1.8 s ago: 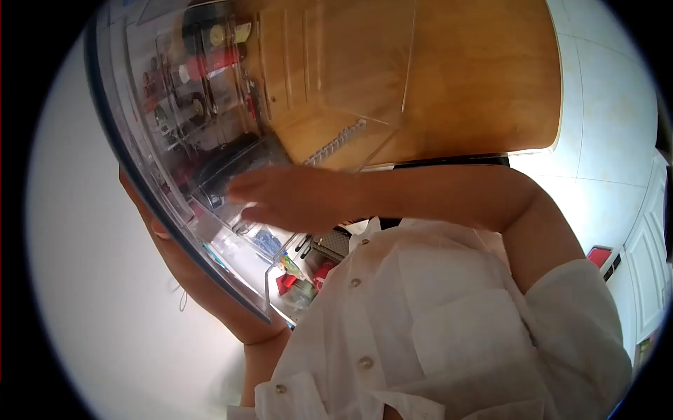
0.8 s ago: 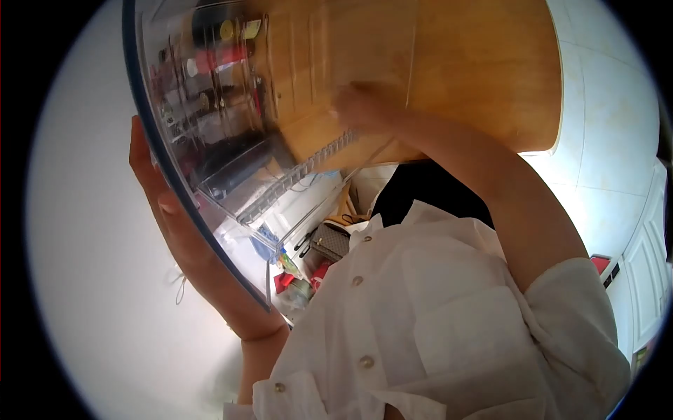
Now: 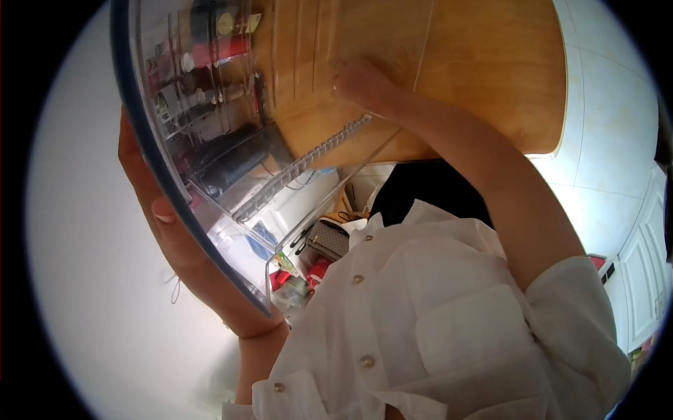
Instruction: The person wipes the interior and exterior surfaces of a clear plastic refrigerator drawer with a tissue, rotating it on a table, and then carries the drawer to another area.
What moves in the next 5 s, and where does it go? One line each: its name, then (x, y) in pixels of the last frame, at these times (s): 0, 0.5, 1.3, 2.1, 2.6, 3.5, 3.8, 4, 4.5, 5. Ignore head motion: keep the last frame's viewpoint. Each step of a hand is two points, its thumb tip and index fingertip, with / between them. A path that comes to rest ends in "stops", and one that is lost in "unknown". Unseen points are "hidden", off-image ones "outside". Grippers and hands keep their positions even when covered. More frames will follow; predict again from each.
clear plastic refrigerator drawer: hidden (254, 101) (253, 117) (238, 133) (256, 113) (270, 114) (232, 128) (227, 145) (227, 145) (246, 146)
white tissue: (335, 89) (281, 121) (362, 121) (317, 174) (275, 194) (335, 198) (332, 256) (310, 296) (292, 276) (285, 209)
right hand: (348, 94)/(346, 93) (286, 117)/(292, 118) (371, 128)/(372, 125) (348, 198)/(314, 176) (313, 237)/(280, 194) (349, 208)/(355, 205) (350, 278)/(345, 261) (323, 315)/(319, 303) (310, 289)/(305, 286) (157, 285)/(129, 242)

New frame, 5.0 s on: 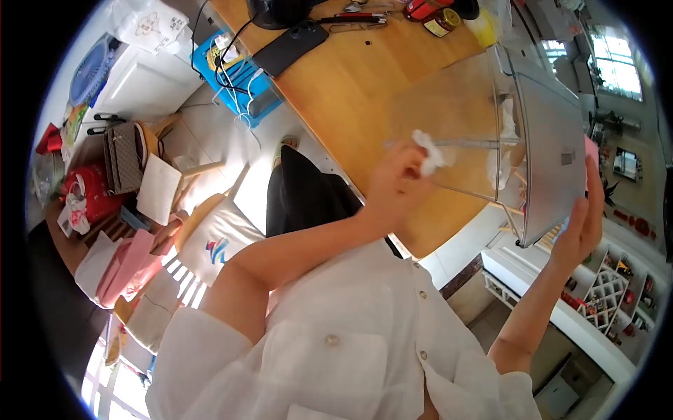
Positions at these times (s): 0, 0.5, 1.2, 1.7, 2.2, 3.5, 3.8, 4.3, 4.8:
clear plastic refrigerator drawer: (500, 142) (498, 141) (484, 145) (485, 139) (484, 140) (487, 140) (484, 139) (482, 140) (478, 142)
white tissue: (427, 152) (499, 156) (463, 174) (386, 160) (413, 154) (497, 187) (475, 121) (424, 136) (389, 132)
left hand: (431, 180)/(427, 167) (505, 235)/(509, 181) (465, 221)/(473, 192) (398, 193)/(387, 164) (442, 186)/(421, 154) (477, 182)/(489, 177) (460, 141)/(475, 132) (416, 147)/(427, 138) (377, 147)/(388, 137)
right hand: (584, 195)/(589, 164) (558, 189)/(550, 136) (549, 185)/(546, 134) (542, 181)/(543, 132) (540, 183)/(544, 133) stops

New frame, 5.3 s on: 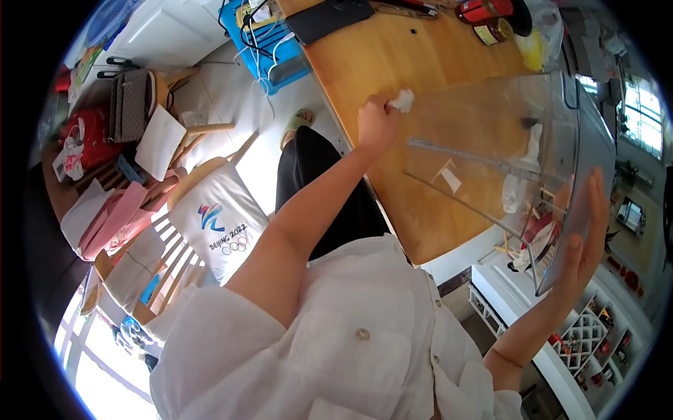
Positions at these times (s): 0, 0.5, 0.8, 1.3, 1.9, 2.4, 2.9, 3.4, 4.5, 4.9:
clear plastic refrigerator drawer: (518, 168) (522, 167) (524, 167) (530, 162) (530, 165) (559, 163) (582, 150) (576, 125) (592, 153) (597, 162)
white tissue: (402, 101) (420, 115) (491, 121) (445, 103) (487, 75) (539, 104) (440, 84) (516, 81) (593, 142) (615, 150)
left hand: (397, 114)/(399, 107) (431, 130)/(425, 122) (493, 173)/(493, 133) (451, 154)/(450, 122) (494, 118)/(482, 83) (517, 140)/(540, 121) (439, 95)/(440, 89) (502, 79)/(510, 82) (600, 130)/(606, 141) (620, 140)/(619, 141)

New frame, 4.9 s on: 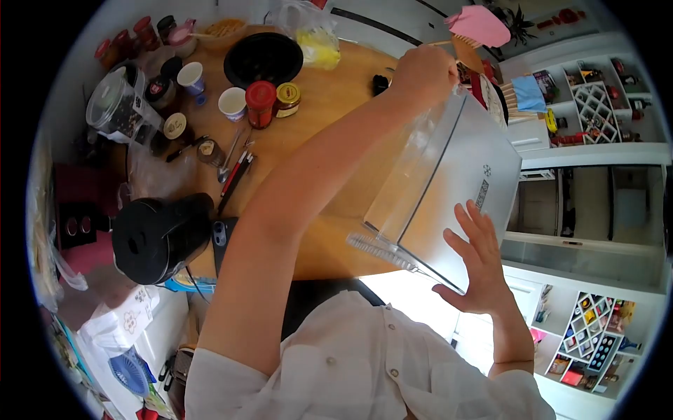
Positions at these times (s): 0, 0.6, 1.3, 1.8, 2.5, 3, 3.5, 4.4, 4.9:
clear plastic refrigerator drawer: (444, 189) (452, 188) (452, 193) (445, 193) (440, 197) (444, 194) (458, 192) (475, 204) (475, 206)
white tissue: (454, 94) (453, 89) (438, 116) (408, 196) (378, 235) (365, 219) (438, 106) (443, 119) (403, 219)
left hand: (450, 78)/(450, 76) (441, 96)/(448, 86) (403, 153)/(435, 135) (362, 237)/(400, 212) (369, 248)/(371, 237) (365, 205)/(356, 196) (441, 99)/(426, 94) (433, 119)/(433, 103) (393, 234)/(411, 189)
right hand: (437, 285)/(442, 232) (440, 282)/(444, 235) (442, 278)/(446, 233) (441, 277)/(444, 233) (438, 280)/(440, 234) (438, 281)/(442, 234) (440, 285)/(446, 238) (445, 288)/(454, 244) (445, 286)/(453, 244)

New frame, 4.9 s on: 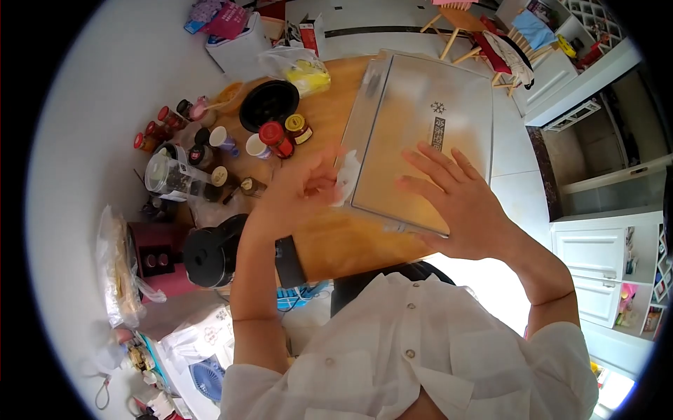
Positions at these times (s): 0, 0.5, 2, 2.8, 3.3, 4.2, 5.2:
clear plastic refrigerator drawer: (415, 142) (429, 141) (461, 132) (434, 141) (432, 140) hidden (435, 145)
white tissue: (347, 176) (388, 93) (487, 141) hidden hidden (477, 83) (440, 105)
left hand: (340, 191)/(346, 151) (370, 122)/(372, 89) (484, 180)/(463, 136) (476, 224)/(418, 154) (476, 222)/(417, 155) unknown
right hand: (426, 230)/(404, 183) (430, 233)/(410, 185) (441, 230)/(433, 185) (471, 134)/(457, 102) (472, 183)/(458, 139) (484, 81)/(481, 75) (451, 109)/(438, 95)

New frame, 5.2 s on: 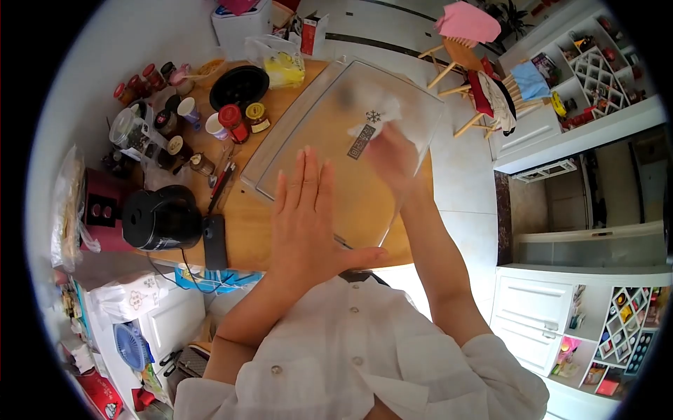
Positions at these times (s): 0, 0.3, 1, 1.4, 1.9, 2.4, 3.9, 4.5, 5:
clear plastic refrigerator drawer: (345, 152) (344, 151) (345, 148) (342, 142) (350, 142) (352, 148) (329, 164) (304, 188) (335, 151)
white tissue: (376, 118) (412, 181) (341, 132) (458, 170) (352, 78) (412, 112) hidden hidden (261, 242)
left hand: (381, 251)/(327, 164) (374, 248)/(324, 160) (375, 249)/(326, 160) (375, 247)/(325, 158) (375, 253)/(329, 157) (372, 252)/(329, 162) (245, 237)/(244, 225) (263, 217)/(248, 188) (250, 224)/(268, 225)
right hand: (386, 124)/(377, 107) (430, 185)/(417, 163) (358, 135)/(346, 120) (458, 172)/(454, 155) (363, 73)/(354, 68) (428, 109)/(420, 99) (387, 234)/(381, 213) (381, 197)/(374, 168) (454, 199)/(438, 152)

